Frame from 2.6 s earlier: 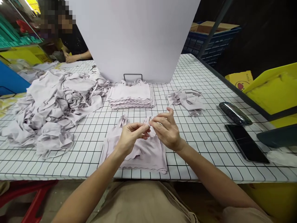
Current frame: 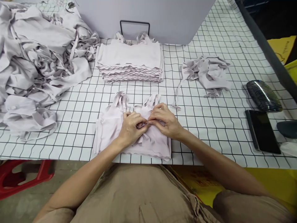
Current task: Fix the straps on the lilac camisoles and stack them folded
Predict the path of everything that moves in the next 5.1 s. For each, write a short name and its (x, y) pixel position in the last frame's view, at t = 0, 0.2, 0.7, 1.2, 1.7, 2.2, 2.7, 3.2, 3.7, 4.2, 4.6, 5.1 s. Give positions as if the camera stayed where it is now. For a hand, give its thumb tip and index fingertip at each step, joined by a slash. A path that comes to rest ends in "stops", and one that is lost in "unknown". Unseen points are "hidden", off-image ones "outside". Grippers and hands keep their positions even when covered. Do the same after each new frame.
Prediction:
stack of lilac camisoles: (132, 133) (132, 133) (132, 134) (133, 133) (133, 132) (134, 132) (134, 134) (131, 135) (128, 115) (123, 1) (128, 54) (130, 53)
left hand: (148, 123)/(146, 126) (148, 124)/(146, 127) (149, 124)/(146, 127) (148, 124)/(146, 125) (122, 137)/(124, 132) (102, 125)/(99, 123) (102, 136)/(99, 121) (110, 135)/(99, 132) (89, 103)/(88, 103) outside (107, 52)/(99, 47) (122, 54)/(115, 38)
right hand: (148, 120)/(149, 124) (148, 121)/(148, 124) (149, 120)/(149, 125) (150, 106)/(157, 106) (154, 130)/(148, 114) (164, 128)/(167, 129) (162, 151)/(167, 133) (153, 143)/(162, 136) (161, 109)/(162, 108) outside (151, 50)/(157, 50) (142, 50)/(147, 37)

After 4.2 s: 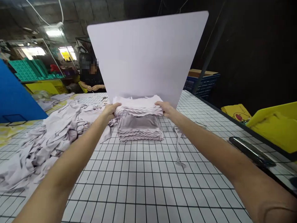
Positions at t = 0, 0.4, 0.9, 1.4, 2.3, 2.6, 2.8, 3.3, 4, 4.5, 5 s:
stack of lilac camisoles: (138, 107) (139, 123) stops
lilac camisole: (198, 134) (198, 134) (198, 134) (205, 123) (147, 181) (148, 188) (146, 187) (155, 189) (124, 157) (139, 151) (143, 158)
left hand: (121, 103)/(121, 104) (126, 122)/(121, 120) (135, 124)/(131, 115) (140, 145)/(137, 137) (127, 168)/(124, 162) (132, 202)/(133, 202) (151, 207)/(151, 204) (150, 189)/(148, 188) (116, 143)/(111, 146) (91, 144)/(93, 147) (111, 160)/(110, 159)
right hand: (154, 106)/(155, 105) (153, 122)/(156, 121) (148, 122)/(150, 115) (222, 114)/(221, 119) (159, 154)/(160, 152) (154, 188)/(158, 188) (153, 181)/(156, 185) (150, 170)/(154, 169) (140, 164)/(141, 157) (164, 132)/(172, 138) (161, 146)/(164, 146)

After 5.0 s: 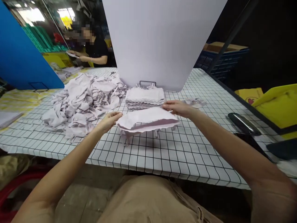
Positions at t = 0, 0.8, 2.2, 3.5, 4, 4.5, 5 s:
lilac camisole: (147, 120) (141, 128) (169, 97) (147, 145) (142, 144) (143, 138) (142, 137)
left hand: (123, 114)/(121, 116) (132, 123)/(130, 127) (107, 71)/(94, 83) (123, 121)/(124, 119) (126, 109)/(125, 113) (134, 115)/(133, 121) (132, 116)/(133, 117)
right hand: (163, 107)/(166, 109) (150, 133)/(154, 132) (259, 38)/(226, 60) (135, 116)/(136, 119) (127, 118)/(128, 120) (132, 116)/(131, 112) (133, 115)/(131, 115)

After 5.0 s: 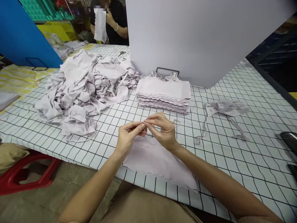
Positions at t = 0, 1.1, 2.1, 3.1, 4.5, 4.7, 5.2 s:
lilac camisole: (158, 161) (161, 159) (159, 160) (161, 157) (155, 156) (155, 155) (158, 158)
left hand: (145, 125)/(145, 123) (151, 147)/(148, 144) (154, 147)/(151, 149) (148, 145)/(146, 141) (176, 133)/(174, 132) (173, 131)/(174, 134) (185, 136)/(185, 141)
right hand: (147, 122)/(143, 123) (155, 137)/(154, 138) (155, 143)/(156, 148) (145, 124)/(149, 126) (182, 124)/(174, 123) (179, 128)/(176, 131) (208, 138)/(208, 144)

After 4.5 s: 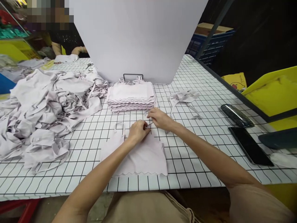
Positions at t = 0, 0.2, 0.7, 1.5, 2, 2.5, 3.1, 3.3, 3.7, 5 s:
left hand: (149, 129)/(148, 128) (147, 128)/(148, 130) (153, 130)/(155, 133) (152, 143)/(153, 142) (151, 143)/(148, 145) (139, 147)/(136, 145) (147, 145)/(143, 149) (147, 145)/(143, 148) (147, 144)/(143, 149) (121, 161)/(118, 143)
right hand: (152, 119)/(146, 120) (151, 124)/(150, 127) (168, 126)/(171, 131) (152, 133)/(156, 137) (150, 140)/(147, 130) (145, 138)/(144, 140) (144, 143)/(146, 146) (145, 143)/(146, 146) (146, 142)/(148, 146) (150, 170)/(148, 145)

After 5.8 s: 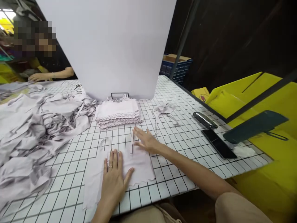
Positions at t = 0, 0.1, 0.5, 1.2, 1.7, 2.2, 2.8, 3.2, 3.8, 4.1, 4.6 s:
lilac camisole: (164, 110) (164, 110) (163, 110) (139, 142) (94, 119) (116, 130) (108, 110) (104, 110) (111, 111) (120, 163) (123, 171)
left hand: (130, 167)/(122, 150) (131, 168)/(122, 150) (120, 163)/(119, 151) (123, 114)/(121, 114) (82, 97)/(96, 92) (76, 100)/(95, 100) (35, 114)/(46, 124) (20, 115)/(8, 126) (54, 116)/(52, 118) (81, 180)/(86, 184) (85, 152)/(90, 148)
right hand: (135, 141)/(133, 128) (153, 117)/(152, 113) (165, 98)/(167, 104) (137, 122)/(132, 113) (107, 112)/(105, 121) (75, 126)/(90, 121) (128, 45)/(141, 62) (149, 51)/(152, 63) (142, 105)/(143, 103) (148, 156)/(149, 159) (129, 152)/(129, 154)

